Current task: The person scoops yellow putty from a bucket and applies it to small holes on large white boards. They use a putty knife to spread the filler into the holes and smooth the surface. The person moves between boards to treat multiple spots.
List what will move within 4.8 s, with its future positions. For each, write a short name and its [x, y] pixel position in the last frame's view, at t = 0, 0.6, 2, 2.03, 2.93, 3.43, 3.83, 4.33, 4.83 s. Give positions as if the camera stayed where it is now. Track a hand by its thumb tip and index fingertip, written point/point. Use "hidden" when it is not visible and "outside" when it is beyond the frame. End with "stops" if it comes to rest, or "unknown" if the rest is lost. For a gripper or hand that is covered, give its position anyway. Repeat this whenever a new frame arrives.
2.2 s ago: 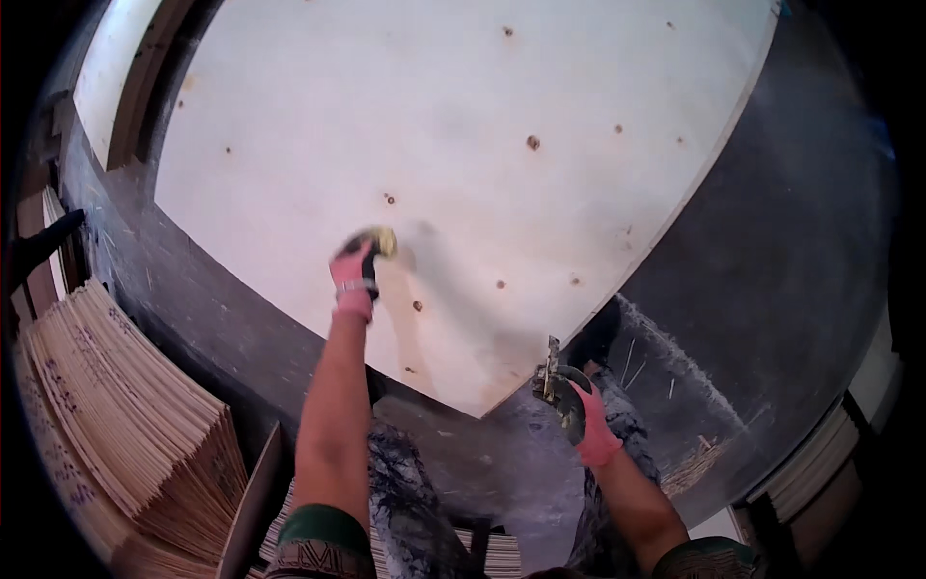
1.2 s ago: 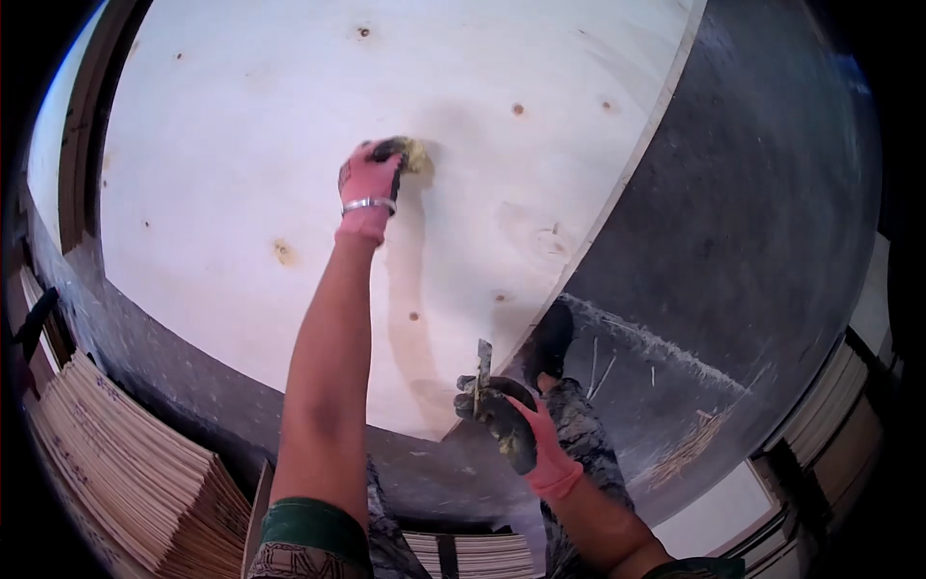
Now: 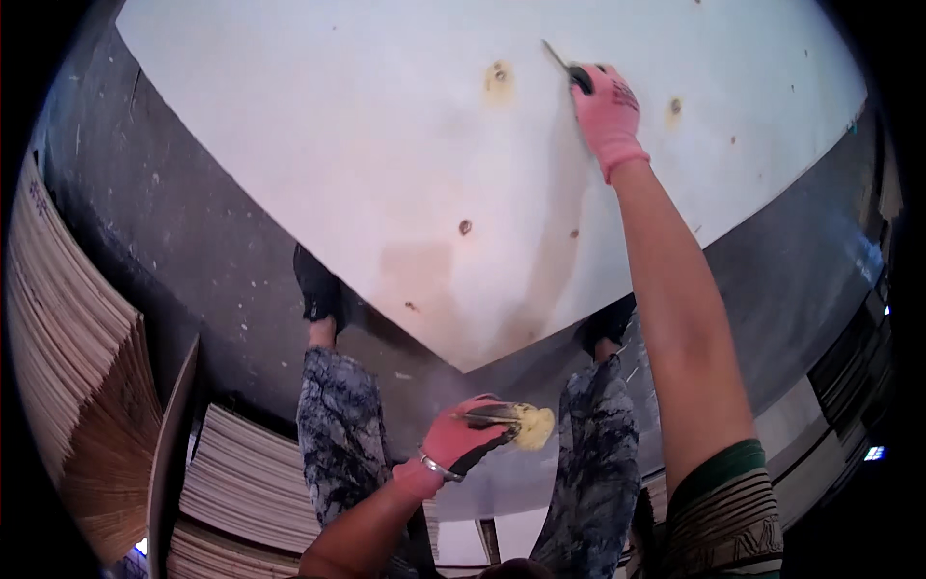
putty knife with lump of yellow putty: [524, 424] [512, 427] [669, 396] [671, 403] hidden hidden [870, 171] [859, 113] [844, 128]
narrow metal utility knife: [563, 64] [523, 399] [719, 431] [718, 439] [823, 461] hidden hidden hidden hidden
left hand: [506, 432]/[509, 415] [497, 430]/[499, 411] [666, 404]/[673, 378] [665, 412]/[675, 388] unknown
right hand: [575, 86]/[576, 75] [532, 408]/[534, 393] [697, 450]/[723, 435] [694, 459]/[722, 445] [813, 477]/[815, 467] unknown

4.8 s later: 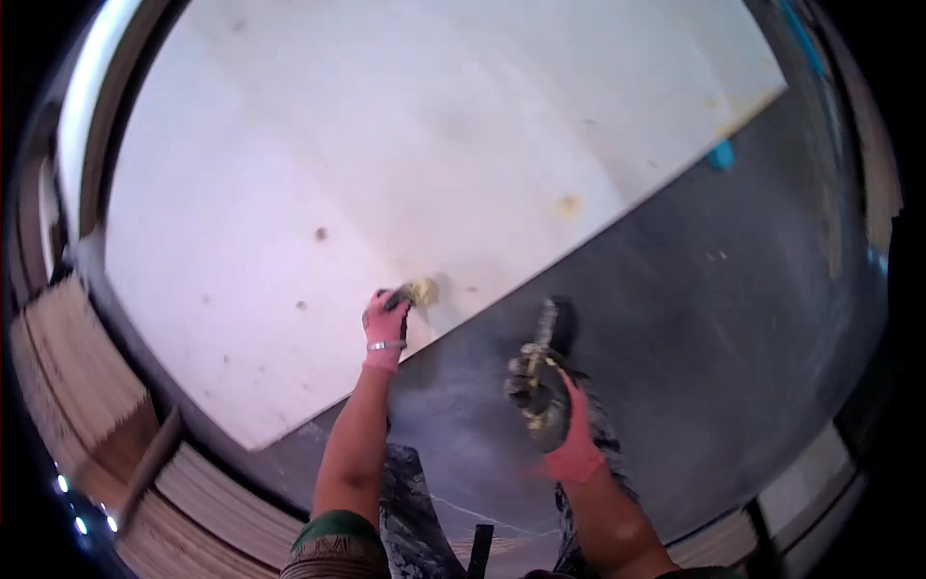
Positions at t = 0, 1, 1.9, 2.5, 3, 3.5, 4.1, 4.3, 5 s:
putty knife with lump of yellow putty: [418, 292] [315, 305] [436, 463] [368, 461] [326, 435] [220, 320] [283, 385] [315, 458] [281, 478]
narrow metal utility knife: [543, 337] [484, 355] [532, 229] [348, 367] [272, 263] [277, 271] [278, 269] [272, 267] [289, 384]
left hand: [405, 303]/[399, 294] [316, 316]/[309, 307] [422, 471]/[419, 454] [362, 470]/[362, 455] [321, 446]/[322, 437] [219, 328]/[216, 321] [278, 396]/[279, 388] [312, 466]/[318, 453] [285, 485]/[284, 470]
right hand: [545, 365]/[532, 359] [490, 375]/[482, 370] [535, 249]/[543, 239] [358, 377]/[358, 371] [284, 268]/[270, 257] [293, 281]/[280, 265] [293, 278]/[277, 263] [286, 273]/[270, 263] [290, 379]/[289, 377]

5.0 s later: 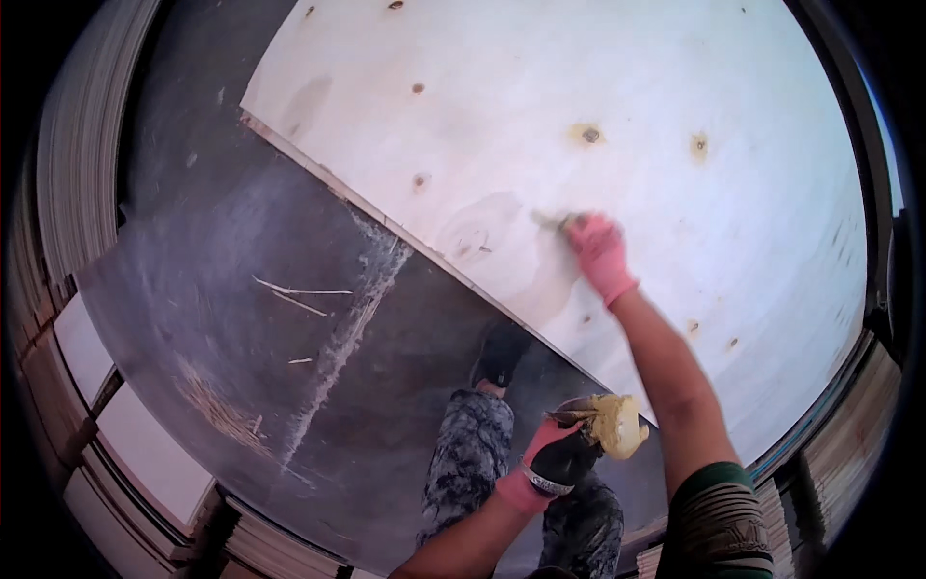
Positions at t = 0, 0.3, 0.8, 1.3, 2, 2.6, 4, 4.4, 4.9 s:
putty knife with lump of yellow putty: [612, 423] [606, 433] outside hidden hidden hidden hidden hidden hidden
narrow metal utility knife: [551, 221] [602, 338] outside hidden hidden hidden hidden hidden hidden
left hand: [588, 428]/[602, 402] [592, 451]/[598, 427] outside unknown
right hand: [582, 239]/[574, 230] [567, 423]/[569, 410] outside unknown

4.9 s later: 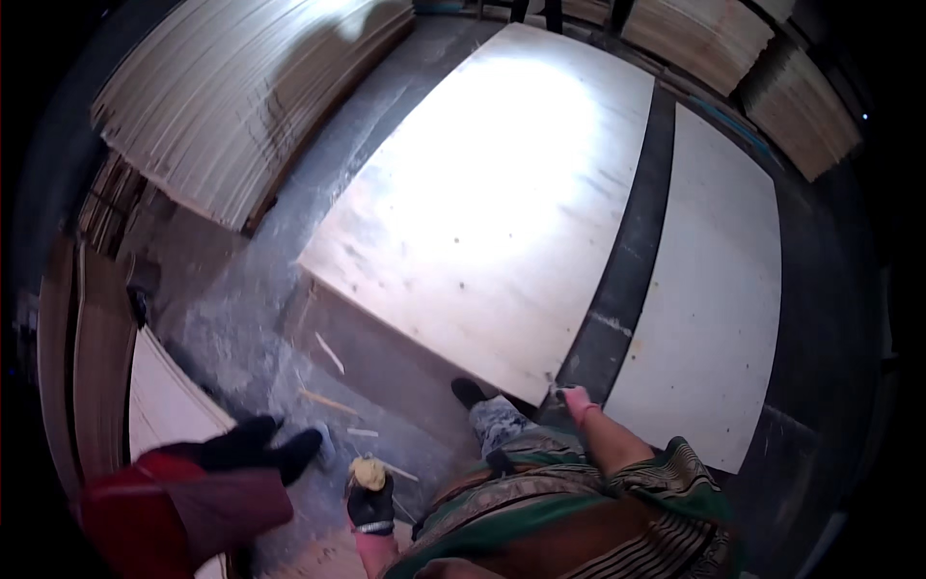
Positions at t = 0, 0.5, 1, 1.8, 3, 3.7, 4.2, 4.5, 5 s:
putty knife with lump of yellow putty: [369, 473] [278, 296] [284, 192] [279, 212] [331, 208] [328, 212] [374, 259] [377, 243] [382, 212]
narrow metal utility knife: [554, 386] [386, 239] [284, 175] [317, 259] hidden [370, 282] [429, 334] [440, 330] [481, 352]
large pale plywood sheet: [506, 188] [506, 188] [506, 188] [506, 188] [470, 197] [469, 194] [516, 229] [539, 214] [581, 153]
left hand: [355, 482]/[352, 461] [268, 299]/[277, 289] [276, 194]/[287, 191] [273, 209]/[281, 210] [328, 203]/[335, 203] [328, 208]/[333, 210] [372, 256]/[378, 258] [374, 236]/[383, 242] [386, 211]/[395, 204]
right hand: [560, 393]/[559, 397] [389, 253]/[393, 241] [274, 202]/[283, 182] [318, 262]/[324, 262] [290, 240]/[293, 238] [364, 281]/[367, 278] [423, 334]/[426, 330] [435, 334]/[436, 329] [473, 353]/[470, 346]

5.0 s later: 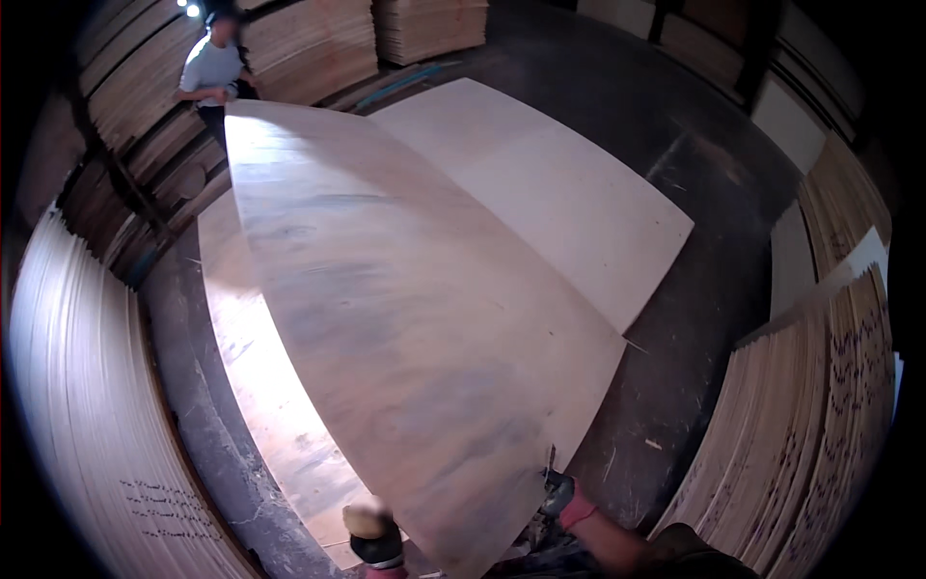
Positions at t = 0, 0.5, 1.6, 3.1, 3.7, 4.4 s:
putty knife with lump of yellow putty: [365, 521] [489, 378] [678, 180] [685, 239] [697, 237] [707, 229]
narrow metal utility knife: [550, 466] [678, 376] [717, 223] [721, 277] [688, 226] [678, 207]
large pale plywood sheet: [391, 282] [615, 209] [638, 131] [540, 202] stops
left hand: [365, 517]/[359, 504] [527, 384]/[518, 330] [679, 179]/[669, 172] [690, 239]/[673, 233] [702, 237]/[686, 232] [714, 232]/[699, 225]
right hand: [549, 474]/[540, 475] [692, 392]/[676, 390] [720, 229]/[717, 226] [722, 275]/[719, 282] [690, 227]/[690, 230] [681, 205]/[679, 211]

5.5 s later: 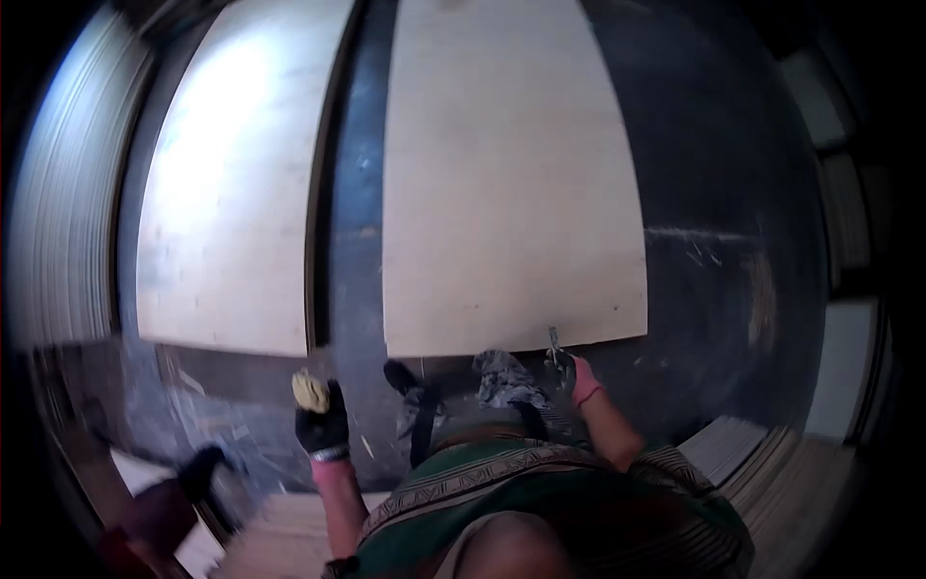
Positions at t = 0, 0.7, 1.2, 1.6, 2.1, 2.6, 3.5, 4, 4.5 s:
putty knife with lump of yellow putty: [310, 391] [318, 439] [373, 422] [403, 400] [403, 383] [404, 381] [362, 409] [398, 381] [368, 400]
narrow metal utility knife: [556, 346] [538, 321] [454, 366] hidden hidden hidden [545, 373] [567, 379] [557, 350]
large pale plywood sheet: [506, 145] [506, 145] [506, 145] [452, 240] [445, 233] [443, 229] [533, 163] stops
left hand: [304, 408]/[300, 378] [312, 456]/[301, 432] [368, 431]/[367, 415] [398, 406]/[403, 395] [399, 390]/[401, 381] [398, 388]/[401, 379] [351, 411]/[355, 396] [412, 391]/[402, 366] [393, 405]/[369, 382]
right hand: [559, 359]/[554, 359] [543, 327]/[537, 329] [461, 361]/[463, 355] [446, 379]/[443, 374] [446, 363]/[447, 373] [447, 367]/[448, 362] [553, 373]/[553, 373] [572, 385]/[570, 385] [563, 358]/[563, 360]

